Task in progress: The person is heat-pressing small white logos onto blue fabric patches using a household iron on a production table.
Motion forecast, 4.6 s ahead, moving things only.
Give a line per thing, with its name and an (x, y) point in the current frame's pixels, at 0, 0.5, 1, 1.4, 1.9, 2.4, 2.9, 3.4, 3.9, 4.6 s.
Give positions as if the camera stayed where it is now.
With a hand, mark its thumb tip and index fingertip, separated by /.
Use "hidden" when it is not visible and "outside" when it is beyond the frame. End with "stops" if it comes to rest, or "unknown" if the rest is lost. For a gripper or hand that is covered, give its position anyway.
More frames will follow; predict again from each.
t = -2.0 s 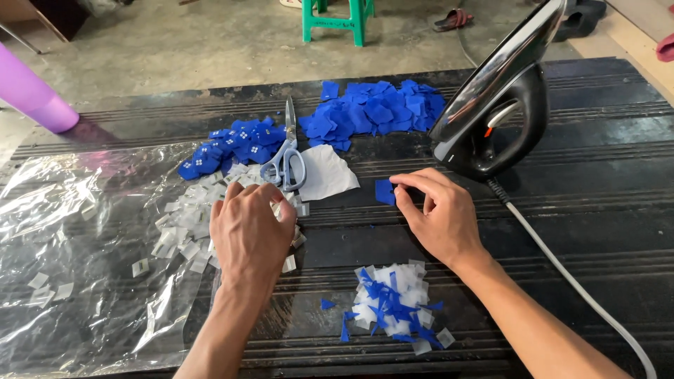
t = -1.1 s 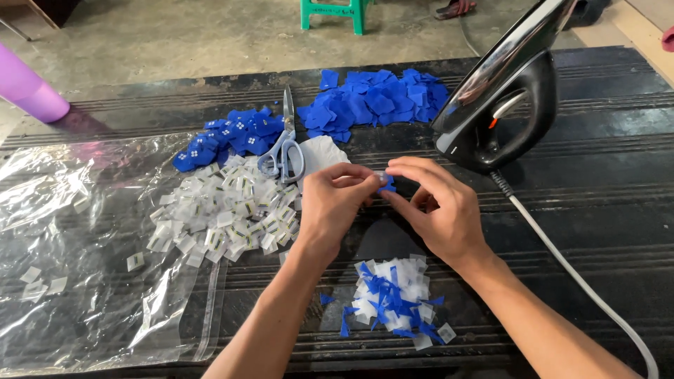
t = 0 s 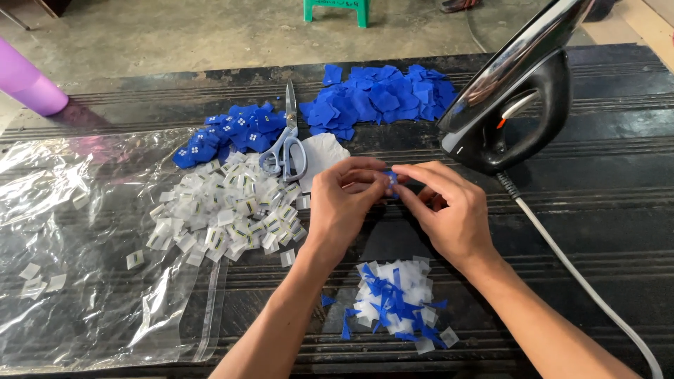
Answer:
left hand: (384, 184)/(387, 163) (385, 182)/(379, 158) (383, 197)/(386, 195) stops

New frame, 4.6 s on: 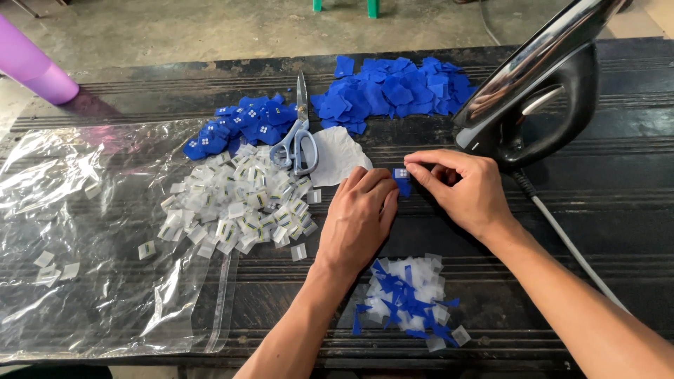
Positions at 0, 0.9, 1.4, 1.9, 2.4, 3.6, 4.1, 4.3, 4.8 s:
black and chrome clothes iron: (533, 85) (533, 85) (533, 85) (533, 85) (533, 85) (533, 85) (538, 79) (531, 112) (527, 195)
white pressing cloth: (339, 155) (341, 148) (351, 146) (402, 163) (409, 178) (408, 180) stops
left hand: (396, 192)/(397, 191) (354, 196)/(352, 156) (353, 167)/(358, 161) (397, 201)/(409, 182) (403, 198)/(387, 159) (401, 196)/(391, 175) (403, 200)/(391, 174) stops
right hand: (409, 166)/(407, 159) (416, 159)/(411, 155) (418, 155)/(410, 154) (422, 158)/(429, 136) (431, 169)/(435, 147) (543, 107)/(603, 125) (573, 85)/(572, 105) (553, 62)/(565, 91) (479, 151)/(534, 146)

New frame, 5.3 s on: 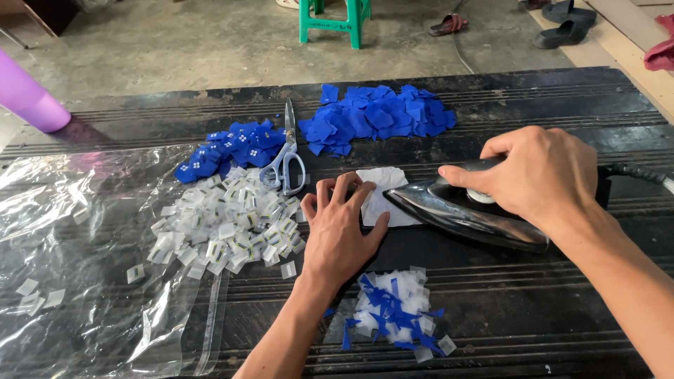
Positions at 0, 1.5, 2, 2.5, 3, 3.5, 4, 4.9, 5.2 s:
black and chrome clothes iron: (492, 205) (488, 97) (493, 103) stops
white pressing cloth: (384, 197) (390, 196) (390, 196) (387, 194) (387, 189) (382, 176) (352, 179) (317, 171) (321, 171)
left hand: (387, 215)/(374, 190) (387, 215)/(373, 192) (386, 215)/(374, 191) (389, 213)/(372, 183) (374, 218)/(376, 203) (363, 191)/(370, 194) (344, 204)/(349, 196) (371, 196)/(363, 175) (380, 210)/(368, 182)
right hand: (442, 170)/(489, 160) (542, 64)/(526, 92) (547, 93)/(530, 114) (587, 130)/(580, 136) (427, 191)/(426, 190) (405, 202)/(396, 203) (400, 202)/(394, 198) (391, 202)/(390, 183) (386, 200)/(386, 182)

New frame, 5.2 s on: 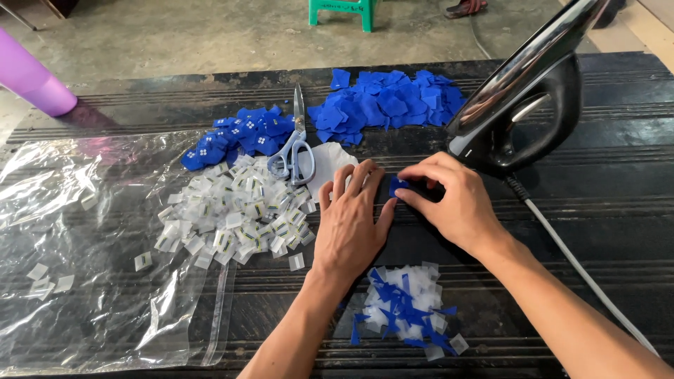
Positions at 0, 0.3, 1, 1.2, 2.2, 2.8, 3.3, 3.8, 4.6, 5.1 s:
left hand: (394, 203)/(381, 174) (392, 198)/(386, 154) (389, 190)/(379, 161) (390, 189)/(381, 159) (389, 191)/(378, 157) (388, 189)/(378, 156) (388, 191)/(376, 154) (392, 192)/(382, 157) (374, 184)/(377, 165) (349, 191)/(351, 181)
right hand: (400, 192)/(400, 174) (397, 193)/(398, 175) (395, 188)/(401, 182) (393, 186)/(398, 182) (395, 185)/(396, 183) (400, 181)/(397, 179) (393, 191)/(394, 184) (401, 187)/(399, 170) (404, 179)/(401, 174) (395, 190)/(393, 184)

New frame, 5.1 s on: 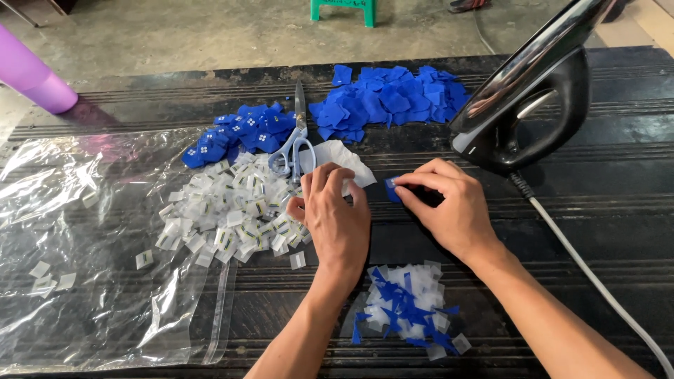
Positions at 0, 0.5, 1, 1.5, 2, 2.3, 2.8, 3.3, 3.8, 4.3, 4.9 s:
black and chrome clothes iron: (527, 89) (527, 89) (527, 89) (527, 89) (531, 90) (529, 108) (518, 190) (512, 190) (509, 188) (508, 187) (521, 181)
white pressing cloth: (342, 161) (333, 158) (402, 184) (402, 190) stops
left hand: (350, 189)/(353, 179) (345, 182)/(347, 174) (404, 216)/(416, 189) (396, 199)/(381, 182) (399, 199)/(383, 180) (402, 202)/(383, 179) stops
right hand: (397, 189)/(395, 183) (414, 171)/(408, 170) (418, 177)/(418, 162) (463, 157)/(474, 156) (556, 101)/(560, 114) (546, 65)/(555, 99) (464, 155)/(509, 144) (449, 163)/(494, 149) (447, 159)/(491, 146) (448, 157)/(490, 147) (460, 144)/(500, 150)

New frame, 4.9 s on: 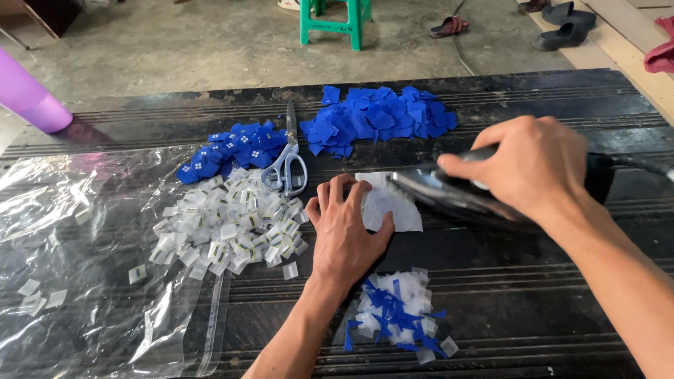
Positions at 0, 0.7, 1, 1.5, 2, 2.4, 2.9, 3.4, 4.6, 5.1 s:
black and chrome clothes iron: (495, 189) (510, 100) (512, 104) (508, 101) (506, 106) stops
white pressing cloth: (388, 202) (391, 197) (391, 195) (390, 192) (380, 175) (370, 166) (351, 179) (348, 179) (341, 178) (332, 179)
left hand: (390, 216)/(370, 192) (384, 232)/(382, 202) (386, 223)/(385, 203) (382, 218)/(385, 200) (372, 198)/(380, 191) (355, 193)/(365, 174) (359, 204)/(349, 187) (357, 201)/(347, 191) (338, 205)/(337, 194) (343, 201)/(328, 191)
right hand: (439, 157)/(475, 162) (567, 79)/(547, 100) (568, 95)/(543, 113) (564, 90)/(544, 109) (418, 192)/(421, 198) (395, 212)/(391, 203) (399, 214)/(394, 205) (400, 218)/(391, 205) (399, 219)/(393, 204) (390, 199)/(392, 188)

